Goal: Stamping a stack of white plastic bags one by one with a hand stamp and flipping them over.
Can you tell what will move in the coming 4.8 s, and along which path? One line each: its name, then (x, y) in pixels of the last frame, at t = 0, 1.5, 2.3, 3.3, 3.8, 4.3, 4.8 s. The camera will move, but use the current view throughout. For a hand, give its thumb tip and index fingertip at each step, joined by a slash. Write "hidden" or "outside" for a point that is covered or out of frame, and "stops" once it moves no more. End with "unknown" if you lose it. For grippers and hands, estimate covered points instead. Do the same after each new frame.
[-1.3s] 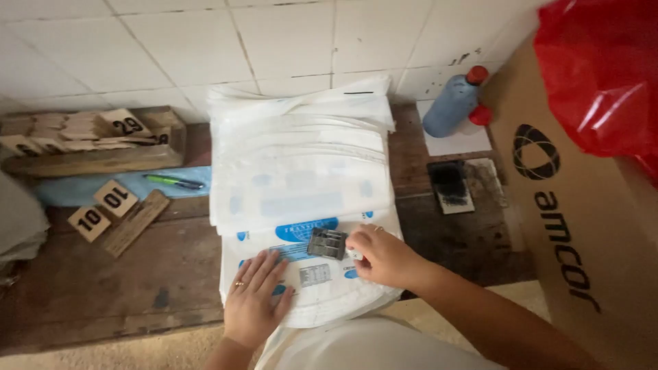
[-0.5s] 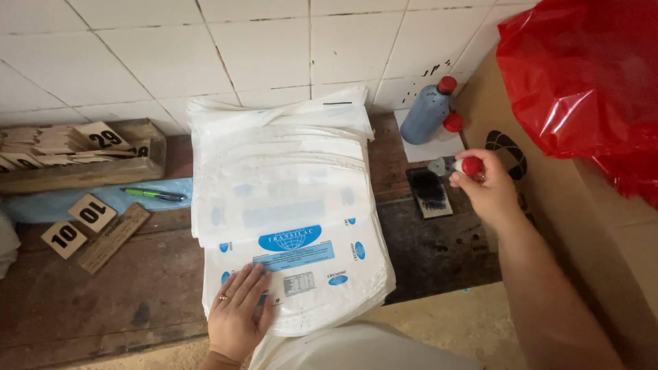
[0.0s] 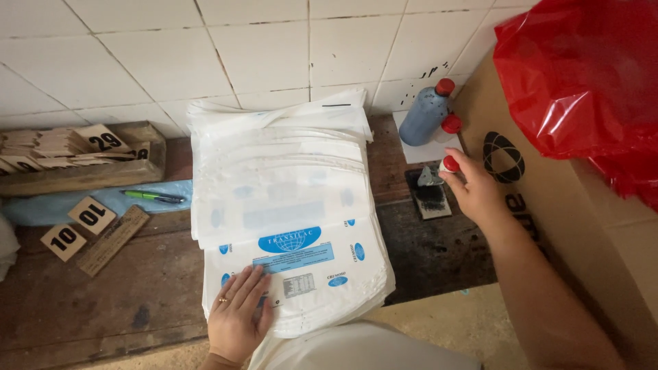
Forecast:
metal hand stamp with red knob: (437, 172) (386, 225) (319, 263) (398, 233) (415, 223) (423, 217) (416, 216)
left hand: (268, 298)/(269, 277) (278, 302)/(277, 278) (307, 325)/(306, 289) (308, 310)/(308, 303) (306, 296)/(303, 300) (304, 314)/(312, 301) (306, 313)/(313, 298)
right hand: (444, 175)/(446, 152) (396, 235)/(401, 203) (319, 274)/(317, 248) (408, 238)/(420, 208) (428, 228)/(440, 201) (438, 224)/(456, 195) (430, 222)/(445, 194)

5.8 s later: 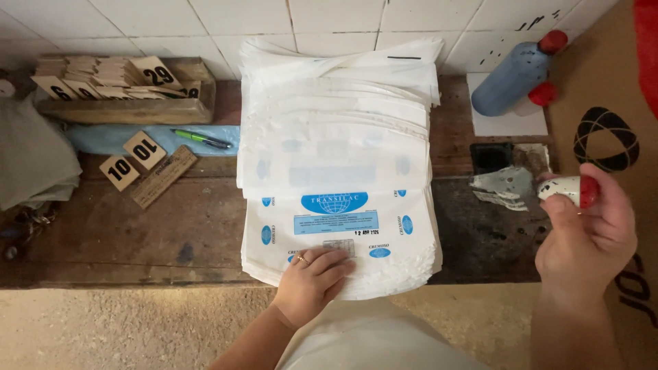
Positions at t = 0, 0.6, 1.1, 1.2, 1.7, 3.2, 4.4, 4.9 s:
metal hand stamp with red knob: (533, 188) (519, 217) (479, 254) (478, 259) (491, 226) (373, 229) (436, 236) (371, 235)
bunch of white plastic bags with blue logos: (336, 223) (336, 223) (336, 223) (336, 223) (336, 223) (340, 218) (347, 221) (347, 206)
left hand: (344, 277)/(352, 266) (341, 278)/(350, 265) (337, 278)/(348, 266) (338, 279)/(347, 267) (334, 278)/(344, 266) (324, 239)/(341, 232) (330, 256)/(329, 255) (323, 240)/(321, 237)
right hand: (553, 197)/(587, 169) (539, 227)/(574, 204) (500, 272)/(531, 253) (497, 276)/(529, 256) (513, 240)/(540, 213) (377, 238)/(383, 210) (455, 246)/(476, 215) (368, 243)/(373, 215)

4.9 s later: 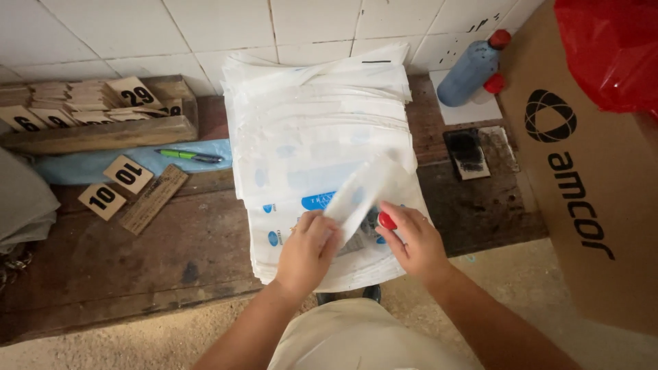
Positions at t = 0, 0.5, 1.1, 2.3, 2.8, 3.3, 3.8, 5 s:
metal hand stamp with red knob: (380, 222) (423, 201) (404, 221) (378, 230) (418, 214) (380, 232) (421, 199) (411, 201)
bunch of white plastic bags with blue logos: (347, 201) (352, 204) (354, 196) (354, 204) (355, 207) (356, 198) (358, 209) (357, 213)
left hand: (335, 235)/(333, 232) (342, 261)/(342, 248) (333, 235)/(331, 235) (339, 244)/(332, 240) (342, 259)/(337, 253) (330, 237)/(329, 240) (351, 271)/(344, 254) (352, 279)/(353, 255)
right hand: (378, 229)/(381, 203) (437, 206)/(444, 176) (409, 234)/(417, 204) (374, 237)/(378, 214) (435, 216)/(441, 189) (381, 240)/(383, 218) (438, 199)/(442, 171) (424, 204)/(431, 176)

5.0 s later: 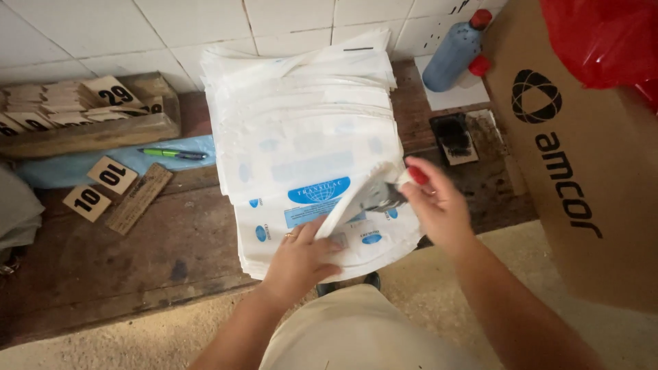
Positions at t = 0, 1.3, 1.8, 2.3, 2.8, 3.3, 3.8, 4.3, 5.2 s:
metal hand stamp with red knob: (393, 190) (459, 156) (474, 115) (465, 116) (464, 143) (388, 214) (376, 202) (376, 193) (433, 196)
bunch of white plastic bags with blue logos: (342, 205) (349, 199) (352, 191) (353, 197) (347, 219) (346, 193) (340, 190) (339, 194) (343, 220)
left hand: (339, 271)/(339, 247) (310, 249)/(329, 231) (311, 246)/(325, 223) (341, 266)/(326, 224) (337, 254)/(336, 253) (317, 228)/(314, 231) (313, 225)/(311, 230) (327, 231)/(319, 231) (340, 256)/(331, 252)
right hand: (405, 193)/(412, 164) (474, 158)/(486, 131) (483, 111)/(490, 88) (473, 114)/(479, 91) (487, 141)/(493, 112) (391, 226)/(395, 196) (379, 209)/(385, 181) (398, 174)/(387, 162) (464, 181)/(451, 165)

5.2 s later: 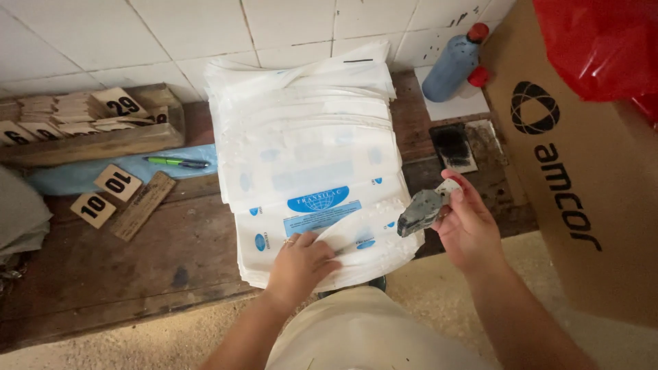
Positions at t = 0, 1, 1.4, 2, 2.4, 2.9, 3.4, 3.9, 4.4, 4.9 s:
metal hand stamp with red knob: (429, 206) (396, 191) (418, 207) (386, 217) (369, 197) (405, 207) (364, 198) (399, 209) (365, 194) (407, 205)
bunch of white plastic bags with blue logos: (340, 228) (339, 204) (345, 204) (340, 198) (341, 200) (344, 198) (338, 197) (341, 195) (338, 198) (346, 199)
left hand: (338, 264)/(329, 260) (333, 261)/(327, 248) (341, 267)/(330, 249) (319, 236)/(317, 236) (335, 266)/(332, 250) (324, 241)/(323, 242) (335, 262)/(334, 247) (320, 237)/(317, 236) (333, 260)/(334, 244) (332, 248)/(325, 245)
right hand: (459, 192)/(447, 175) (413, 187)/(419, 159) (440, 206)/(446, 177) (391, 231)/(395, 201) (376, 200)/(374, 173) (419, 213)/(426, 180) (365, 197)/(369, 171) (414, 219)/(420, 188) (369, 192)/(370, 167) (425, 208)/(432, 176)

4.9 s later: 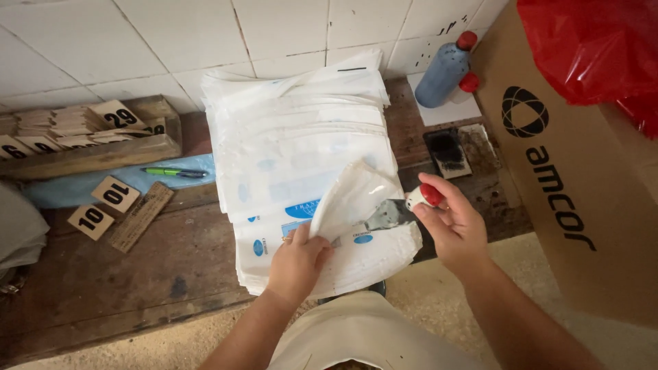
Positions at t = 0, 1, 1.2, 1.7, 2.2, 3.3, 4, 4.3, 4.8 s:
metal hand stamp with red knob: (403, 208) (404, 207) (368, 218) (421, 168) (475, 138) (387, 199) (359, 214) (368, 203) (431, 211)
bunch of white plastic bags with blue logos: (343, 203) (340, 203) (336, 200) (336, 197) (343, 194) (338, 194) (334, 193) (335, 204) (345, 205)
left hand: (330, 252)/(324, 249) (319, 242)/(317, 240) (315, 237)/(312, 234) (305, 246)/(309, 231) (297, 251)/(317, 229) (304, 235)/(314, 223) (305, 236)/(314, 225) (310, 245)/(319, 243) (329, 262)/(323, 246)
right hand: (421, 210)/(427, 179) (423, 211)/(427, 182) (373, 227)/(376, 203) (434, 166)/(436, 141) (488, 139)/(497, 116) (387, 206)/(391, 179) (361, 221)/(360, 197) (372, 211)/(376, 184) (447, 215)/(456, 186)

